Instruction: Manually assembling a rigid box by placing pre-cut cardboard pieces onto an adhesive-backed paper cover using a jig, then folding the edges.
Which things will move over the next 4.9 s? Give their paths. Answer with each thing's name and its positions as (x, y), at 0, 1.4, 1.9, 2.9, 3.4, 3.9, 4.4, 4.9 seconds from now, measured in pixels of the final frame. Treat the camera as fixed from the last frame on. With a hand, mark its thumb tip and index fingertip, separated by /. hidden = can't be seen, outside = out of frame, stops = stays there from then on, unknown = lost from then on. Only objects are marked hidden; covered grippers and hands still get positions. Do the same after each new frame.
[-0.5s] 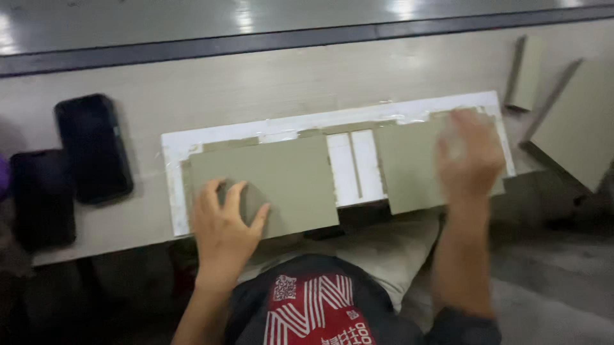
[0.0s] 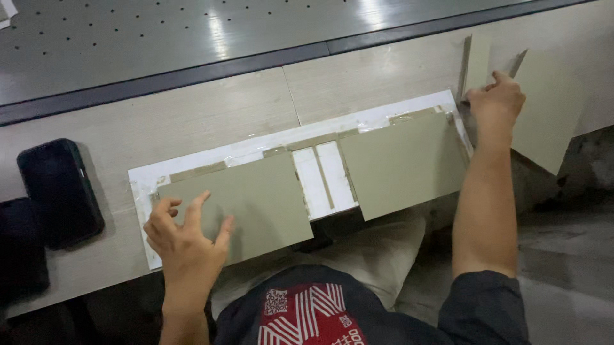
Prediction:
narrow grey cardboard strip: (478, 66) (332, 180) stops
narrow grey cardboard strip: hidden (468, 70) (468, 70) (474, 65) (500, 52) (315, 195) (307, 189) (306, 191)
left hand: (231, 220)/(208, 197) (337, 196)/(337, 173) (336, 190)/(339, 170) (336, 186)/(334, 161) (307, 169)/(328, 157) (283, 185)/(291, 169) (310, 193)/(310, 174) (308, 192)/(307, 170)
right hand: (474, 92)/(494, 74) (334, 216)/(342, 195) (335, 214)/(344, 195) (459, 80)/(483, 76) (490, 84)/(516, 66) (325, 224)/(328, 204) (309, 219)/(317, 198) (321, 206)/(323, 193)

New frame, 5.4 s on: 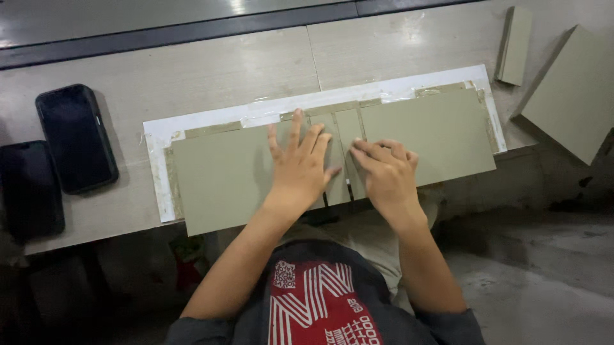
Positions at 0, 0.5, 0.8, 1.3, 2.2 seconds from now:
left hand: (335, 167)/(327, 139) (337, 172)/(324, 140) (321, 167)/(313, 131) (271, 177)/(229, 139) (270, 177)/(226, 138)
right hand: (368, 158)/(352, 153) (366, 163)/(363, 155) (373, 149)/(384, 137) (381, 122)/(417, 90) (511, 135)/(495, 110)

